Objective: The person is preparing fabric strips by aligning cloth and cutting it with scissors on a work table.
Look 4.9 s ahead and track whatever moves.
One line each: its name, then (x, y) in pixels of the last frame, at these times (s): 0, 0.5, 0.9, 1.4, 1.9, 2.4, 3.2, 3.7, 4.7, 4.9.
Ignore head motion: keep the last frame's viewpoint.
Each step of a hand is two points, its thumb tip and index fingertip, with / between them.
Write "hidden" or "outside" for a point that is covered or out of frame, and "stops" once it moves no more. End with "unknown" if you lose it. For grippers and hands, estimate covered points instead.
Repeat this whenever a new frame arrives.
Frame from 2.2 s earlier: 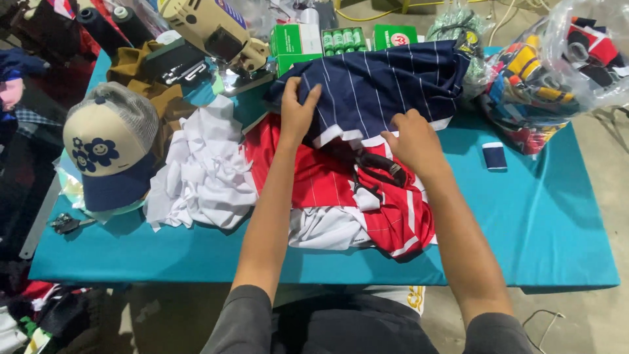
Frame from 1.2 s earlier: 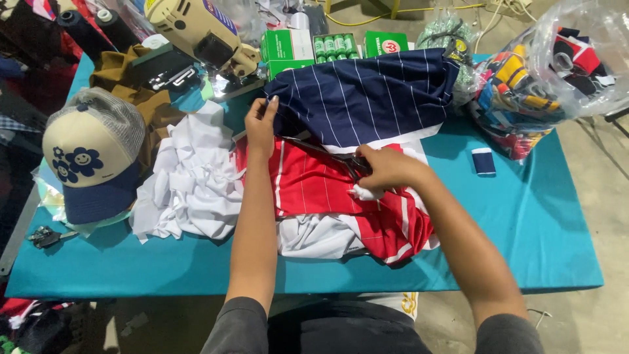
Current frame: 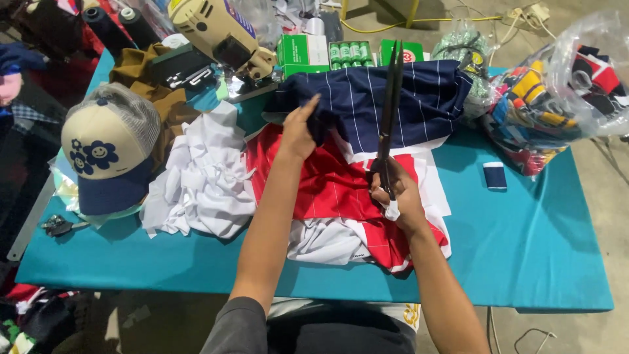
large black tailor scissors: (386, 133) (393, 142) (394, 143) (385, 157) (372, 163) (367, 167) (356, 161) (353, 159) stops
left hand: (316, 92)/(309, 98) (321, 96)/(318, 89) (331, 98)/(325, 92) (314, 96)/(305, 86) (314, 93)/(299, 75) (335, 128)/(320, 83) (312, 137)/(305, 97) (329, 132)/(318, 77) (324, 129)/(316, 77) (325, 127)/(317, 78)
right hand: (369, 195)/(380, 157) (390, 197)/(383, 159) (388, 196)/(380, 162) (394, 210)/(376, 174) (397, 221)/(374, 189) (384, 222)/(367, 184) (367, 225)/(362, 181) (361, 222)/(360, 181) (359, 217)/(361, 178) (358, 216)/(360, 177)

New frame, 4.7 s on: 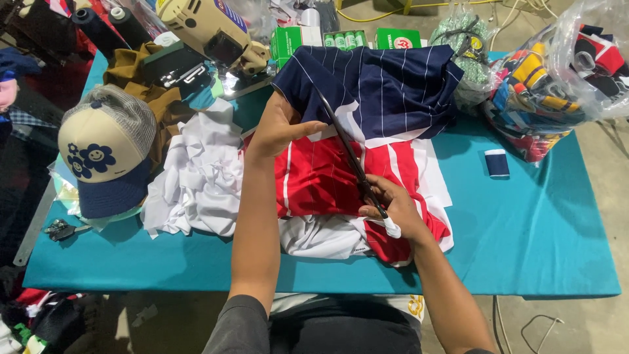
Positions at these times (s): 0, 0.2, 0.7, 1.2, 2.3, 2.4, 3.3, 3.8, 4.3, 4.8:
large black tailor scissors: (348, 151) (348, 152) (348, 151) (347, 151) (381, 149) (380, 148) (362, 140) (368, 146) (362, 155) (361, 153)
left hand: (318, 124)/(307, 70) (319, 121)/(309, 71) (319, 120)/(308, 68) (320, 120)/(308, 67) (309, 80)/(300, 82) (319, 84)/(312, 84) (324, 91)/(322, 80) (313, 95)/(304, 71) (315, 102)/(303, 67) (344, 121)/(334, 103)
right hand: (357, 211)/(358, 172) (356, 211)/(357, 171) (355, 209)/(356, 172) (355, 209)/(356, 174) (401, 196)/(382, 187) (401, 198)/(382, 189) (367, 200)/(364, 157) (387, 206)/(366, 165) (387, 213)/(361, 168) (383, 213)/(360, 166)

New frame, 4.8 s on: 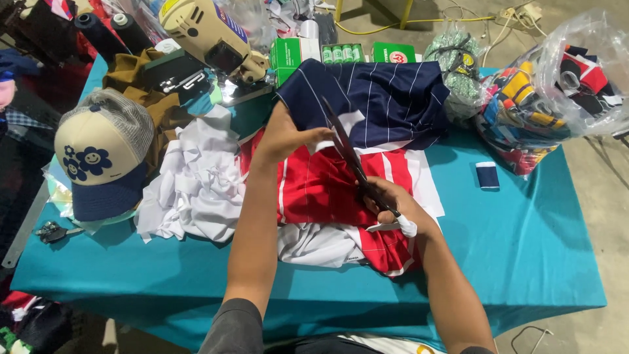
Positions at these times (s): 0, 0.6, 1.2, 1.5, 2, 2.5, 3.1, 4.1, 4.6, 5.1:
large black tailor scissors: (354, 163) (360, 152) (358, 151) (357, 150) (356, 151) (358, 149) (366, 173) (375, 160) (360, 166) (363, 164)
left hand: (338, 132)/(329, 115) (352, 153)/(342, 104) (350, 155)/(341, 104) (350, 155)/(341, 105) (349, 157)/(341, 107) (349, 159)/(343, 107) (308, 96)/(303, 92) (293, 92)/(301, 100) (308, 84)/(314, 115) (339, 118)/(332, 111)
right hand: (375, 221)/(353, 176) (372, 210)/(362, 178) (363, 208)/(359, 179) (362, 206)/(358, 179) (363, 203)/(360, 175) (362, 205)/(356, 181) (407, 212)/(373, 202) (398, 202)/(367, 205) (384, 224)/(356, 207) (387, 216)/(359, 193)

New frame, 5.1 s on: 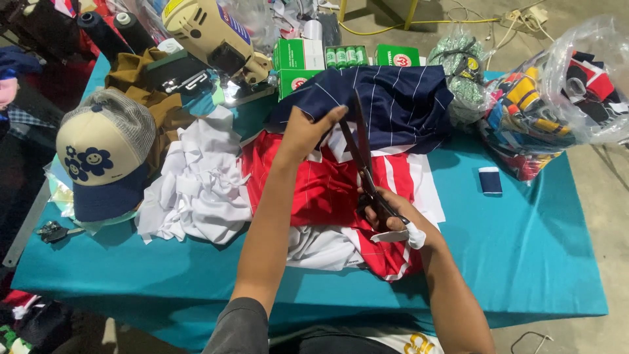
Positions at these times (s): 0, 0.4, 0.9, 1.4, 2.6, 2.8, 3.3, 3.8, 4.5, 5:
large black tailor scissors: (366, 170) (370, 165) (363, 167) (366, 163) (363, 161) (362, 160) stops
left hand: (342, 123)/(335, 115) (357, 146)/(348, 117) (339, 105)/(341, 104) (356, 128)/(344, 96) (321, 98)/(339, 106) (320, 98)/(338, 105) (317, 97)/(336, 101) (314, 95)/(334, 97) (311, 91)/(332, 90) (310, 98)/(328, 94)
right hand: (389, 223)/(361, 199) (390, 225)/(369, 211) (379, 224)/(360, 191) (376, 220)/(361, 203) (363, 222)/(356, 197) (362, 222)/(358, 199) (359, 218)/(359, 197) (357, 213)/(358, 188) stops

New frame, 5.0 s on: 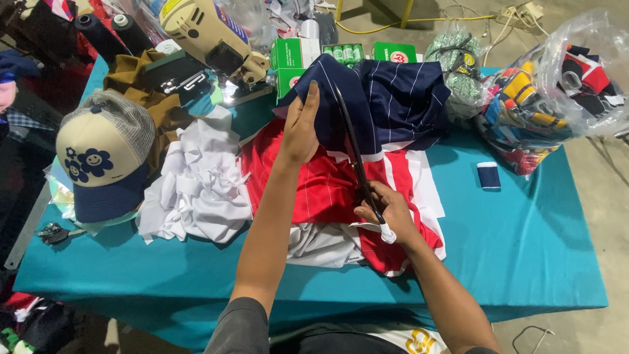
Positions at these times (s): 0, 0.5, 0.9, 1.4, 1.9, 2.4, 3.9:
large black tailor scissors: (356, 156) (365, 156) (368, 156) (366, 155) (366, 156) (366, 156) (373, 90)
left hand: (308, 96)/(325, 93) (327, 97)/(349, 95) (337, 104)/(356, 94) (330, 107)/(346, 96) (331, 104)/(346, 88) (331, 105)/(347, 90) (375, 165)/(343, 175)
right hand: (354, 209)/(356, 189) (358, 214)/(359, 184) (360, 211)/(358, 178) (360, 209)/(360, 184) (359, 207)/(360, 185) (358, 205)/(362, 188) (360, 143)/(371, 133)

